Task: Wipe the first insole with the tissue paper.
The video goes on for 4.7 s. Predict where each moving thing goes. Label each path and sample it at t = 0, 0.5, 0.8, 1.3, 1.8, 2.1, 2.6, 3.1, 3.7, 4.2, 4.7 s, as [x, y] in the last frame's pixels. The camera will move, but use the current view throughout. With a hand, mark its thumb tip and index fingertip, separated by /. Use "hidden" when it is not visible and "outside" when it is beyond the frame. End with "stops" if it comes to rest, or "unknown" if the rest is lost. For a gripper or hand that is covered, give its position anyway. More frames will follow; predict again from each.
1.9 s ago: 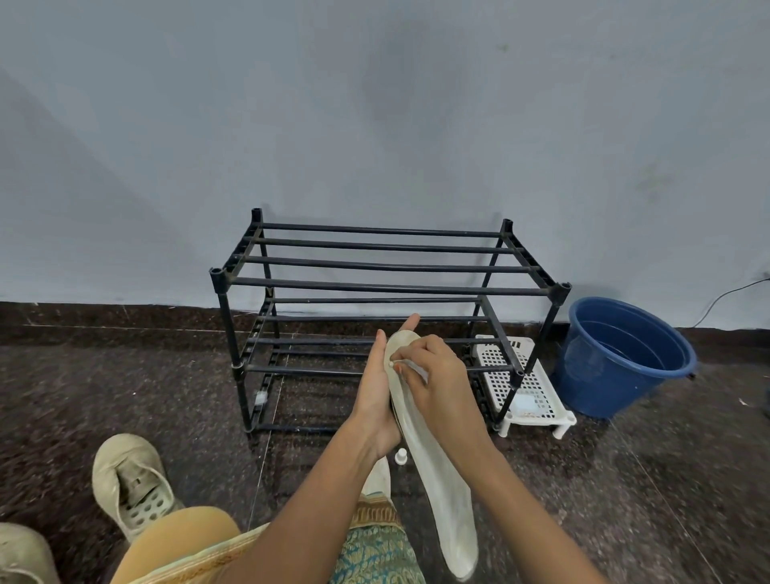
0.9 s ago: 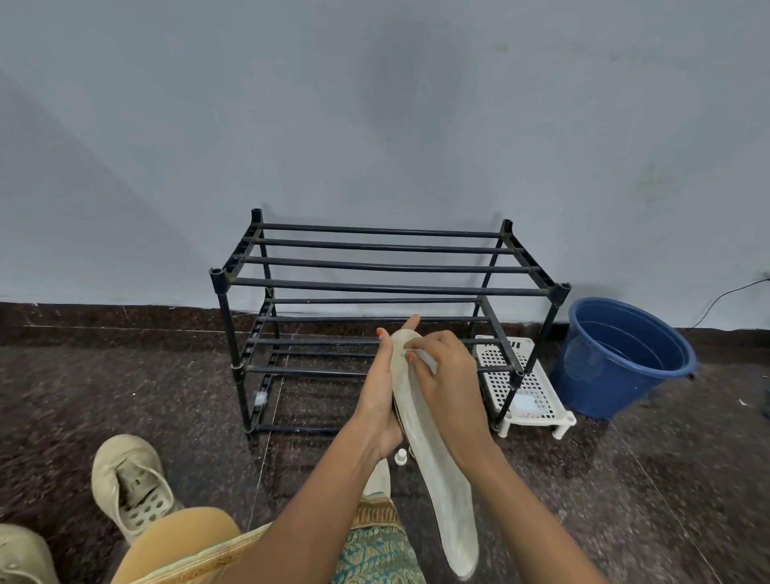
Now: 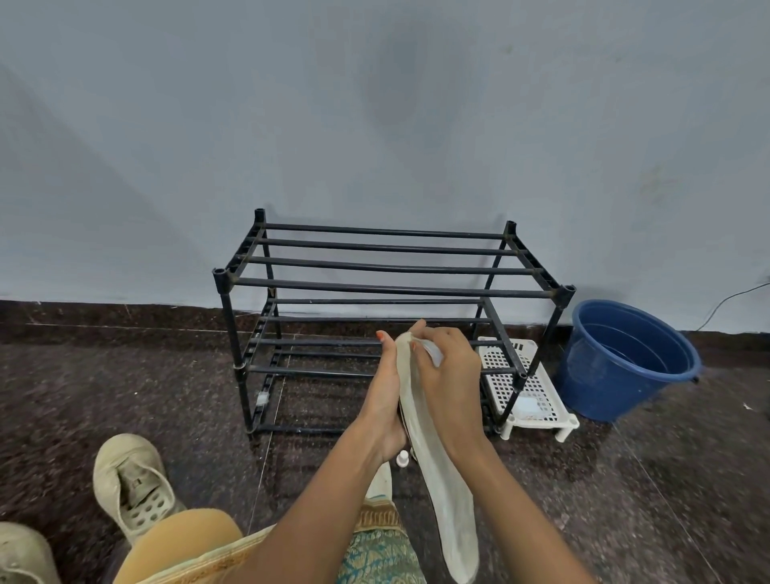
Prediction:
folded white tissue paper: [431, 350] [435, 344] [418, 362] [438, 359] [432, 375] [441, 361] [443, 365] [448, 382] [433, 384] [422, 386] [426, 387]
left hand: [386, 329]/[430, 323] [383, 330]/[440, 346] [380, 329]/[425, 321] [393, 331]/[430, 320] [397, 333]/[436, 335] [394, 334]/[438, 337] [395, 334]/[442, 348] [381, 336]/[427, 337] [381, 334]/[428, 331] stops
right hand: [420, 340]/[411, 328] [420, 331]/[409, 325] [401, 353]/[387, 345] [427, 352]/[423, 340] [416, 368]/[408, 360] [430, 353]/[426, 344] [432, 358]/[426, 348] [436, 375]/[430, 361] [419, 377]/[411, 368] [405, 380]/[398, 371] [408, 380]/[397, 373]

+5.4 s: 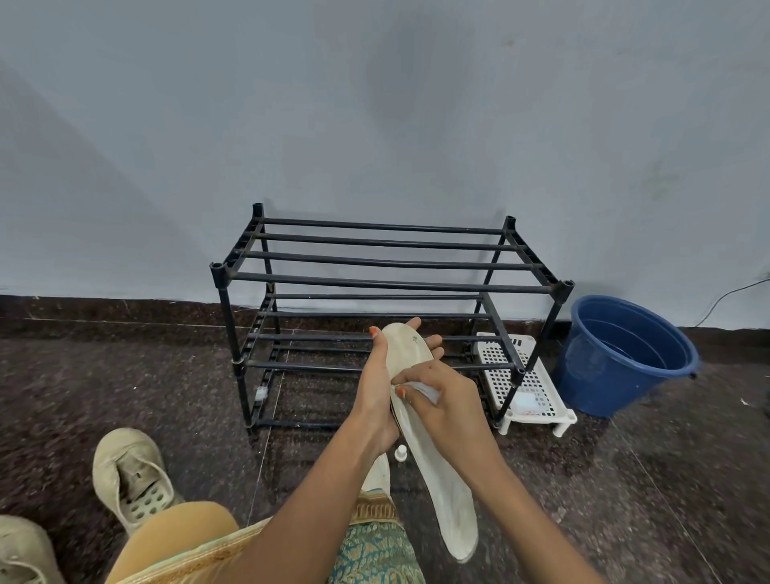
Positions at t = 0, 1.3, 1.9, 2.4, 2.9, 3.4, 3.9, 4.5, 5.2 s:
off-white shoe insole: [425, 444] [424, 450] [424, 448] [427, 448] [429, 451] [428, 447] [433, 448] [435, 448] [440, 447]
folded white tissue paper: [421, 390] [413, 383] [408, 360] [411, 369] [420, 338] [419, 363] [440, 351] [447, 380] [451, 380]
left hand: [373, 328]/[421, 325] [363, 326]/[420, 325] [379, 327]/[416, 319] [380, 328]/[415, 315] [392, 329]/[432, 335] [378, 329]/[417, 314] [401, 326]/[435, 318] [384, 330]/[424, 325] [385, 331]/[428, 330]
right hand: [399, 384]/[390, 377] [389, 375]/[379, 370] [390, 349]/[380, 346] [390, 360]/[381, 355] [402, 327]/[392, 322] [400, 356]/[393, 348] [426, 346]/[421, 338] [432, 378]/[425, 371] [434, 375]/[426, 365]

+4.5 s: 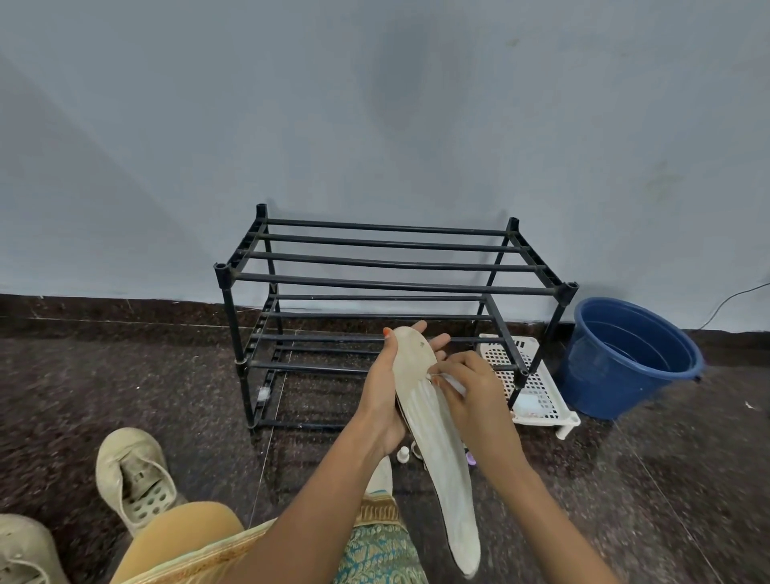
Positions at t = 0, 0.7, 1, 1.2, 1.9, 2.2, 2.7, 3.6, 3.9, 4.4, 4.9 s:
off-white shoe insole: [439, 449] [444, 449] [434, 446] [430, 447] [428, 447] [432, 445] [422, 448] stops
folded white tissue paper: [451, 382] [454, 381] [438, 384] [430, 390] [426, 388] [434, 377] [423, 397] [424, 387] [424, 384] [424, 393] [426, 400]
right hand: [436, 379]/[429, 372] [438, 376]/[430, 367] [422, 375]/[411, 369] [412, 384]/[403, 377] [408, 379]/[398, 372] [420, 371]/[411, 364] [400, 388]/[389, 380] [403, 379]/[392, 374] [400, 378]/[392, 372] [397, 386]/[390, 381] [398, 395]/[391, 390]

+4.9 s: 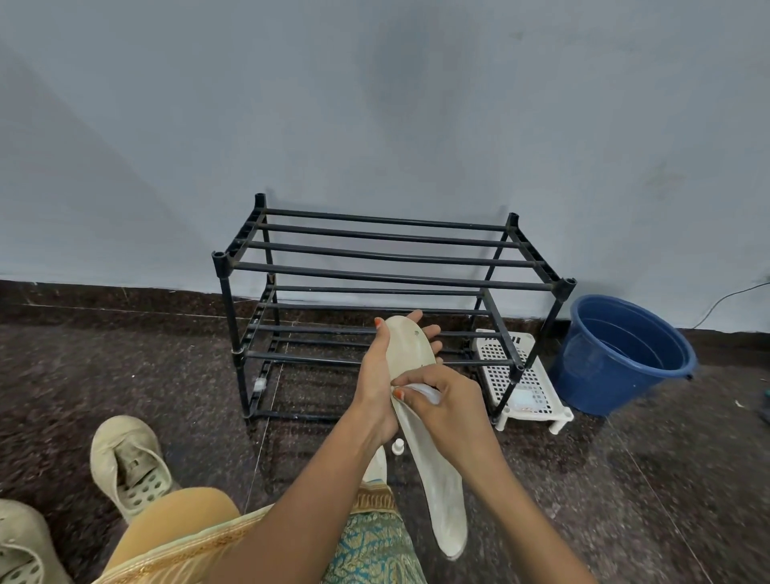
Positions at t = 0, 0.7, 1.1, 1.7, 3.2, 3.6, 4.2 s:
off-white shoe insole: [420, 438] [425, 436] [426, 437] [426, 438] [435, 434] [428, 404] [424, 404]
folded white tissue paper: [423, 391] [420, 373] [422, 374] [422, 378] [450, 369] [448, 351] [438, 360]
left hand: [380, 320]/[424, 319] [377, 318]/[435, 331] [378, 319]/[436, 333] [377, 320]/[437, 333] [378, 320]/[424, 319] [402, 314]/[447, 331] [377, 314]/[433, 325]
right hand: [395, 387]/[388, 382] [415, 374]/[400, 360] [403, 369]/[396, 358] [401, 371]/[394, 359] [427, 362]/[419, 355] [426, 342]/[420, 334] [426, 356]/[419, 347]

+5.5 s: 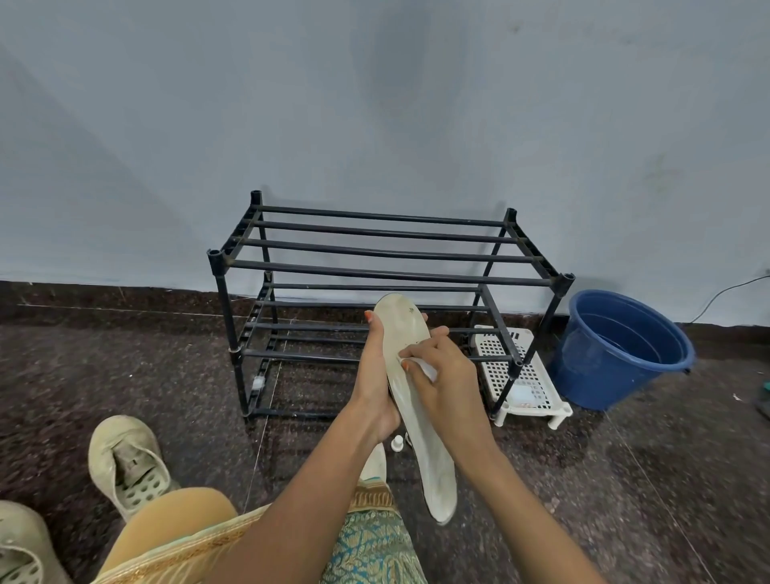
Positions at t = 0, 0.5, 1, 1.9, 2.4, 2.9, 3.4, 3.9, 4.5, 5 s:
folded white tissue paper: [423, 367] [414, 380] [415, 375] [413, 390] [413, 386] [417, 365] [421, 385] [425, 361] [434, 352] [449, 374]
left hand: [369, 313]/[442, 329] [365, 313]/[431, 325] [363, 313]/[427, 325] [357, 313]/[419, 324] [358, 312]/[423, 321] [363, 312]/[437, 329] [361, 315]/[435, 330] [362, 312]/[433, 325] [372, 312]/[434, 332] [367, 313]/[444, 335]
right hand: [405, 356]/[397, 348] [394, 370]/[384, 360] [398, 366]/[386, 357] [388, 383]/[377, 376] [389, 380]/[378, 373] [397, 358]/[388, 350] [397, 377]/[388, 369] [407, 354]/[397, 348] [419, 348]/[412, 342] [431, 369]/[421, 362]

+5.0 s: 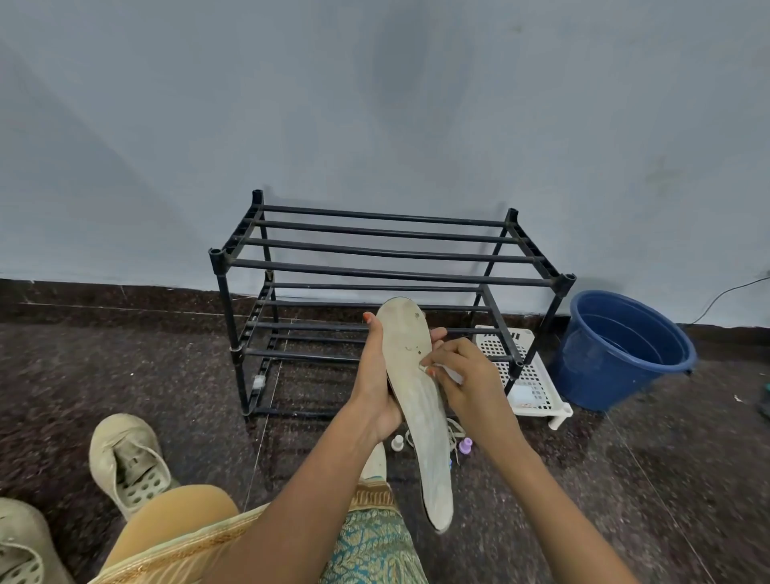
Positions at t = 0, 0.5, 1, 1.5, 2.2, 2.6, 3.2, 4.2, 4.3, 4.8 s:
off-white shoe insole: [422, 411] [424, 410] [416, 408] [416, 405] [411, 404] [400, 407] [404, 407] [399, 407] [400, 406] [419, 402]
folded white tissue paper: [450, 373] [448, 373] [435, 373] [438, 370] [425, 371] [415, 386] [414, 372] [415, 388] [416, 387] [446, 372]
left hand: [368, 312]/[445, 335] [362, 313]/[440, 333] [364, 311]/[440, 331] [363, 311]/[440, 329] [355, 311]/[435, 329] [352, 311]/[426, 324] [352, 313]/[431, 329] [355, 312]/[430, 328] [355, 312]/[432, 327] [364, 310]/[438, 325]
right hand: [432, 368]/[421, 362] [431, 369]/[420, 364] [419, 365]/[408, 355] [423, 360]/[413, 349] [413, 361]/[403, 353] [394, 376]/[384, 370] [394, 362]/[384, 355] [392, 381]/[379, 374] [392, 379]/[381, 373] [424, 361]/[417, 354]

